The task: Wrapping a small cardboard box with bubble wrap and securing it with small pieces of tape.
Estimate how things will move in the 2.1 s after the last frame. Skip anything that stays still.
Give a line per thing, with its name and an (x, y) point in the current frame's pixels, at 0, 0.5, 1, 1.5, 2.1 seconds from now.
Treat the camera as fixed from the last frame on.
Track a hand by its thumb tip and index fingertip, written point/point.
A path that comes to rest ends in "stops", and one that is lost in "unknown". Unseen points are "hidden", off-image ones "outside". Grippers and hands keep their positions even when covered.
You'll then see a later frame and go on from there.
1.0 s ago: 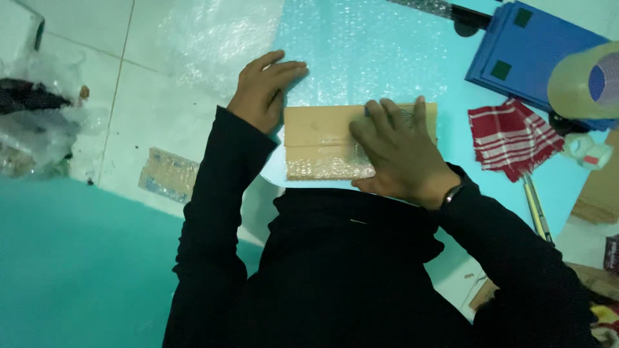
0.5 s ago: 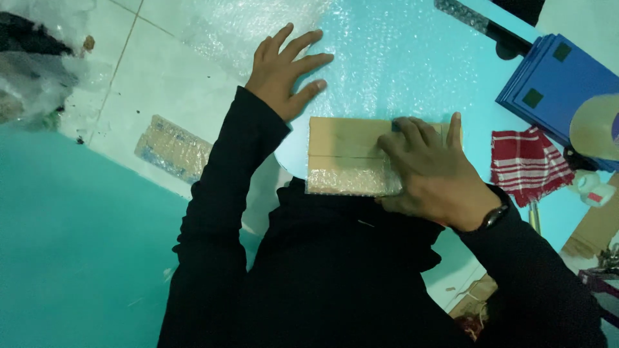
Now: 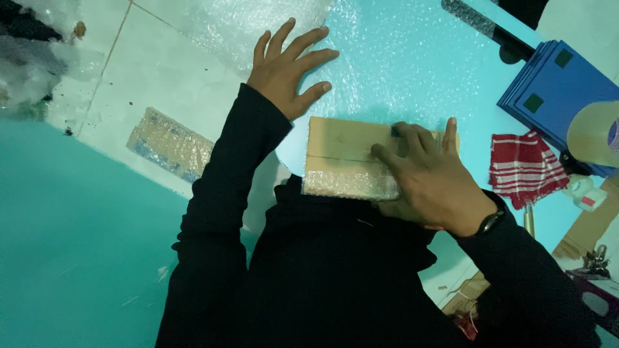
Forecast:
small flat cardboard box: (380, 160) (385, 159) (395, 130) (399, 112) (401, 118)
clear bubble wrap sheet: (395, 79) (399, 82) (401, 70) (405, 61) (407, 59)
left hand: (327, 86)/(332, 55) (318, 117)/(330, 78) (324, 141)/(335, 112) (327, 102)/(326, 94) (327, 92)/(317, 99)
right hand: (377, 210)/(374, 144) (397, 197)/(384, 144) (419, 148)/(415, 121) (423, 109)/(420, 86) (415, 91)/(408, 74)

